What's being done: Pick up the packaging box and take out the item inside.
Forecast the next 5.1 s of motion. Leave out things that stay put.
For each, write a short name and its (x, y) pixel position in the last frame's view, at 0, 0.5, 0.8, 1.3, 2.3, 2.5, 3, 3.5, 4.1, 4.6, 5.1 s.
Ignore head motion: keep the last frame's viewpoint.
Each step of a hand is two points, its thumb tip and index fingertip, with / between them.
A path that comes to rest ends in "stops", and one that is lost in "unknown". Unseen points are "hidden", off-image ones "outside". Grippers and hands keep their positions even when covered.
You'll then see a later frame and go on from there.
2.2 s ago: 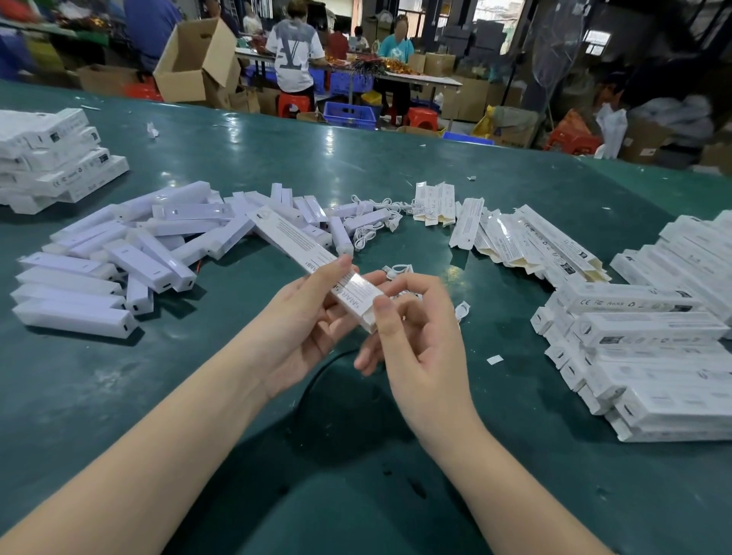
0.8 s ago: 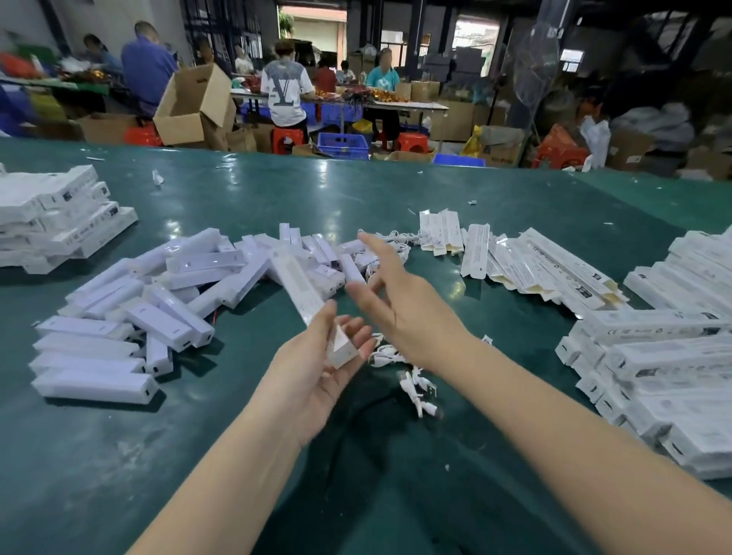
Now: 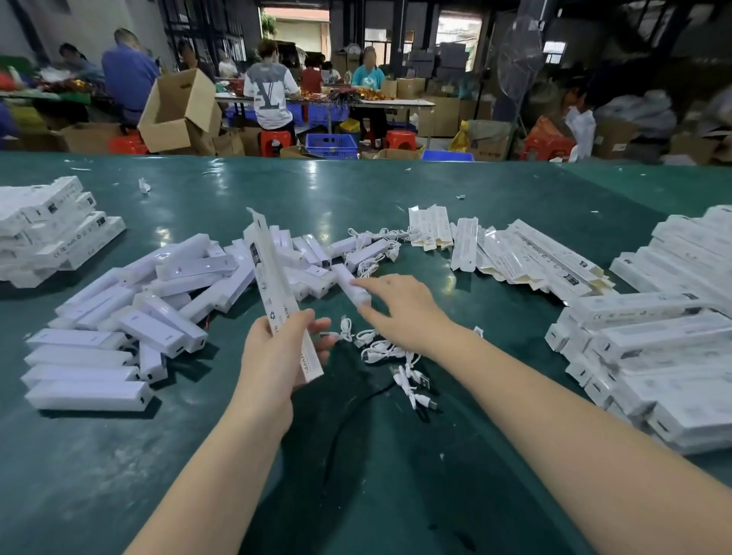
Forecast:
white printed packaging box: (282, 300) (329, 293) (362, 308) (382, 337) (334, 319) (340, 324) (354, 336) (363, 338) (380, 350) (382, 343) (378, 349)
white LED light bar: (351, 285) (419, 242) (456, 264) (452, 311) hidden hidden hidden hidden hidden hidden hidden
coiled white USB cable: hidden hidden hidden hidden (406, 346) (385, 340) (390, 349) (408, 331) (431, 317) hidden hidden
left hand: (308, 307)/(302, 311) (329, 325)/(300, 328) (337, 336)/(324, 332) (350, 351)/(357, 329) (361, 324)/(345, 309) (383, 328)/(357, 320) (397, 356)/(373, 334) (402, 346)/(382, 338) (369, 359)/(357, 348) (370, 357)/(355, 350) (366, 359)/(351, 353)
right hand: (359, 303)/(352, 280) (436, 242)/(438, 229) (480, 262)/(474, 255) (460, 300)/(455, 296) (418, 352)/(410, 350) (406, 353)/(390, 346) (382, 382)/(370, 334) (406, 339)/(422, 326) (431, 327)/(437, 320) (422, 304)/(414, 316) (426, 321)/(412, 313)

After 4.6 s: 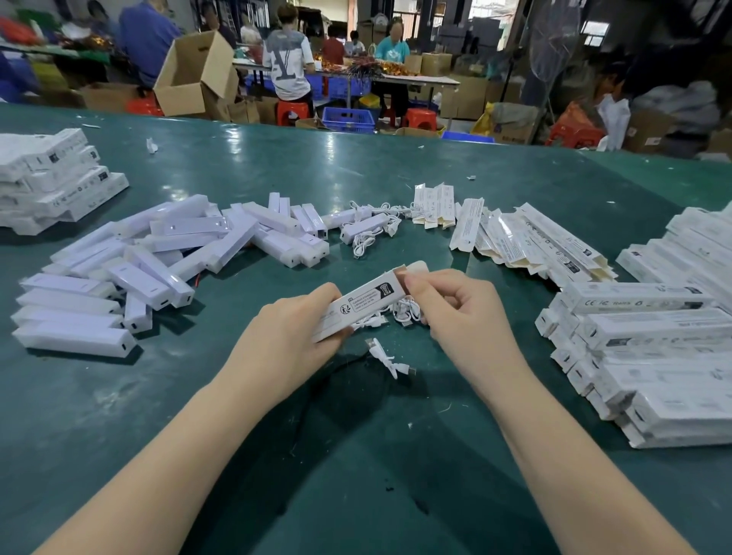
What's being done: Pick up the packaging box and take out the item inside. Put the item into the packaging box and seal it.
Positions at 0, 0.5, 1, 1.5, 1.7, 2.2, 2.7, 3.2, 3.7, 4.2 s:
white printed packaging box: (355, 306) (351, 312) (350, 294) (356, 304) (358, 302) (356, 292) (416, 281) (609, 289) (676, 351) (689, 343)
left hand: (350, 325)/(333, 315) (345, 326)/(329, 318) (343, 316)/(323, 314) (348, 319)/(340, 308) (348, 319)/(342, 308) (348, 315)/(340, 301) (379, 327)/(376, 305) (394, 340)/(396, 289) (386, 348)/(397, 318) (383, 348)/(384, 353)
right hand: (403, 272)/(390, 282) (407, 291)/(391, 280) (384, 287)/(370, 256) (405, 271)/(404, 241) (403, 267)/(398, 254) (381, 282)/(384, 243) (381, 282)/(375, 270) (551, 245)/(521, 262) (576, 352)/(560, 337) (512, 318)/(497, 312)

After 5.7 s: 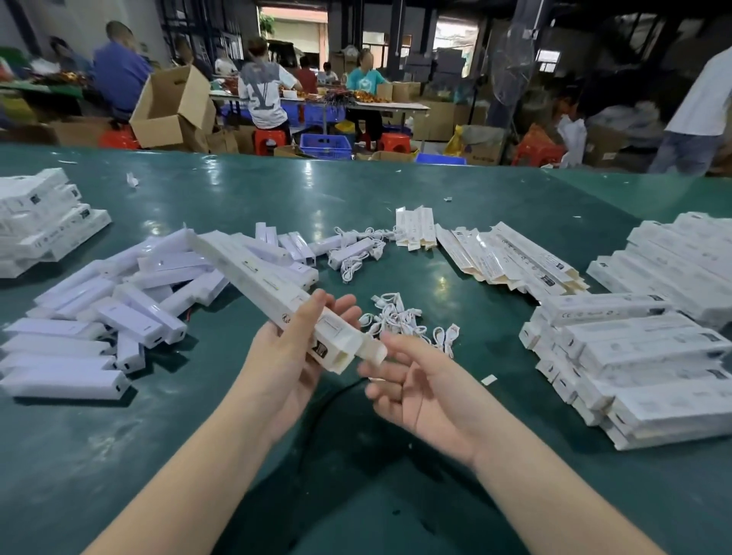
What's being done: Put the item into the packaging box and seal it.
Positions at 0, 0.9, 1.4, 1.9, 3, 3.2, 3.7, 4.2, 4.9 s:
white printed packaging box: (284, 302) (269, 348) (271, 348) (267, 344) (263, 340) (267, 343) (267, 344) (288, 349) (293, 331)
left hand: (318, 290)/(333, 292) (283, 311)/(288, 298) (280, 312)/(287, 297) (278, 310)/(282, 297) (275, 308)/(278, 295) (279, 310)/(280, 300) (279, 311)/(280, 303) (312, 318)/(319, 307) (304, 281)/(322, 309)
right hand: (372, 343)/(357, 352) (320, 412)/(336, 388) (307, 409)/(319, 418) (305, 411)/(296, 410) (311, 411)/(311, 419) (311, 403)/(315, 408) (306, 394)/(327, 396) (291, 430)/(324, 408) (307, 409)/(332, 407)

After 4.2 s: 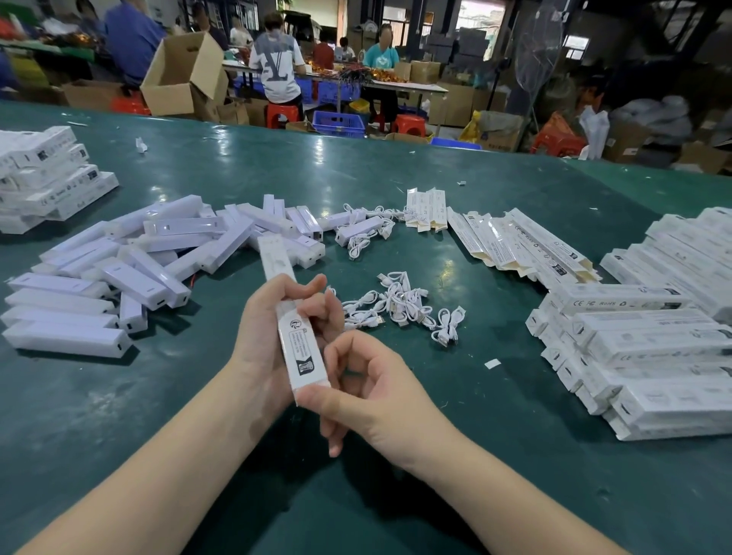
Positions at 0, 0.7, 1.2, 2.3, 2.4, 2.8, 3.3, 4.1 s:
white printed packaging box: (292, 319) (298, 302) (209, 299) (242, 294) (254, 288) (306, 250) (328, 279) (346, 291)
white LED light bar: (302, 245) (302, 245) (302, 245) (333, 288) (335, 285) (424, 204) (425, 234) (392, 251)
white LED light bar: (273, 248) (273, 248) (273, 248) (319, 299) (320, 300) (334, 314) stops
left hand: (318, 288)/(326, 278) (312, 250)/(329, 280) (208, 256)/(224, 279) (248, 253)/(262, 275) (244, 246)/(272, 268) (312, 262)/(299, 285) (336, 291)/(321, 286) (353, 305)/(342, 294)
right hand: (292, 397)/(326, 378) (309, 377)/(334, 378) (308, 276)/(315, 257) (333, 295)/(328, 299) (341, 300)/(331, 299) (445, 226)/(426, 210) (432, 231)/(436, 218) (368, 269)/(355, 275)

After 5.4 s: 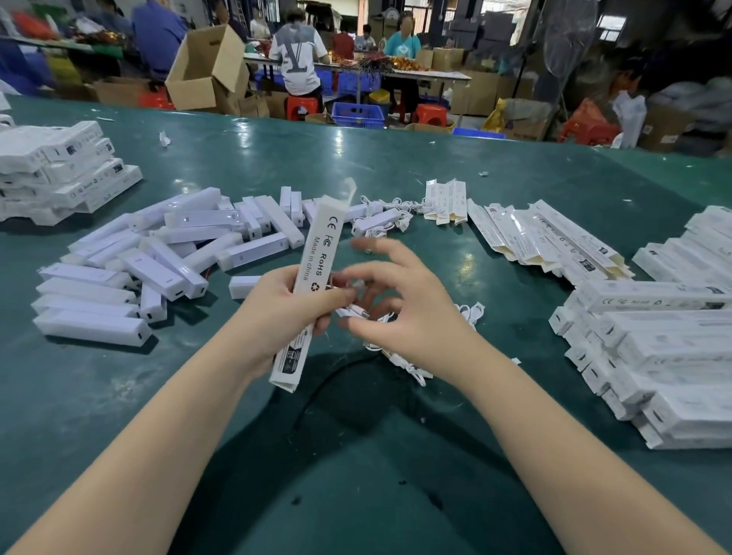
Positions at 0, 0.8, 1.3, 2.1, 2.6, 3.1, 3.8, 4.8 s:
white printed packaging box: (310, 292) (310, 299) (318, 278) (371, 281) (388, 281) (389, 280) (403, 296) (378, 276)
coiled white USB cable: (353, 312) (355, 291) (396, 250) (436, 200) (417, 225) hidden hidden hidden
left hand: (354, 294)/(349, 290) (356, 293)/(368, 281) (363, 260)/(345, 270) (385, 313)/(389, 315) (388, 316)/(386, 308) (387, 315)/(376, 304) (397, 328)/(381, 321) (388, 310)/(379, 303)
right hand: (342, 322)/(330, 273) (351, 308)/(358, 288) (392, 254)/(396, 243) (439, 198)/(445, 186) (419, 230)/(425, 217) (420, 228)/(423, 227) (431, 244)/(435, 250) (402, 225)/(402, 216)

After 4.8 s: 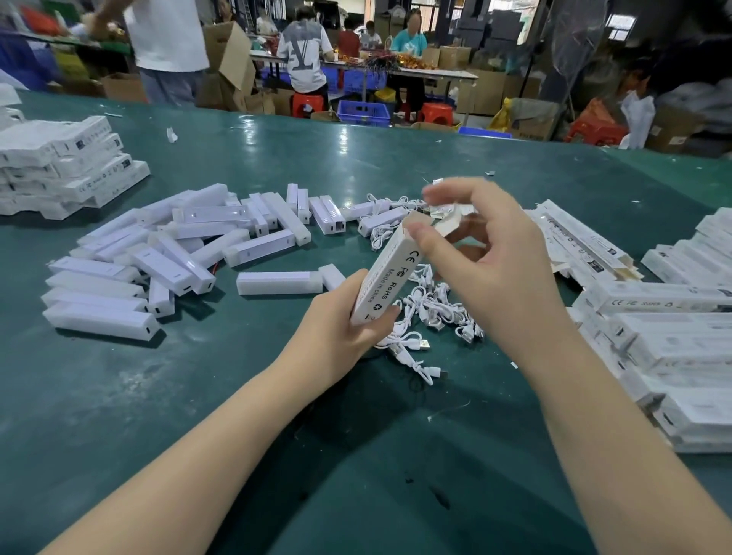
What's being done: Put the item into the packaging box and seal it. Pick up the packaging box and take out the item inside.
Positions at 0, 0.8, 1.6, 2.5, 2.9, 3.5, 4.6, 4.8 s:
white printed packaging box: (387, 275) (386, 280) (395, 282) (408, 268) (377, 266) (418, 298) outside outside
left hand: (395, 309)/(386, 302) (393, 316)/(378, 304) (392, 319)/(373, 309) (351, 255)/(368, 261) (313, 241)/(331, 244) (425, 296)/(419, 301) (413, 328)/(428, 335) (402, 318)/(420, 332)
right hand: (413, 223)/(413, 215) (409, 231)/(380, 222) (421, 229)/(386, 228) (457, 217)/(446, 199) (413, 222)/(430, 183) (474, 310)/(472, 308) (720, 389)/(695, 402) outside

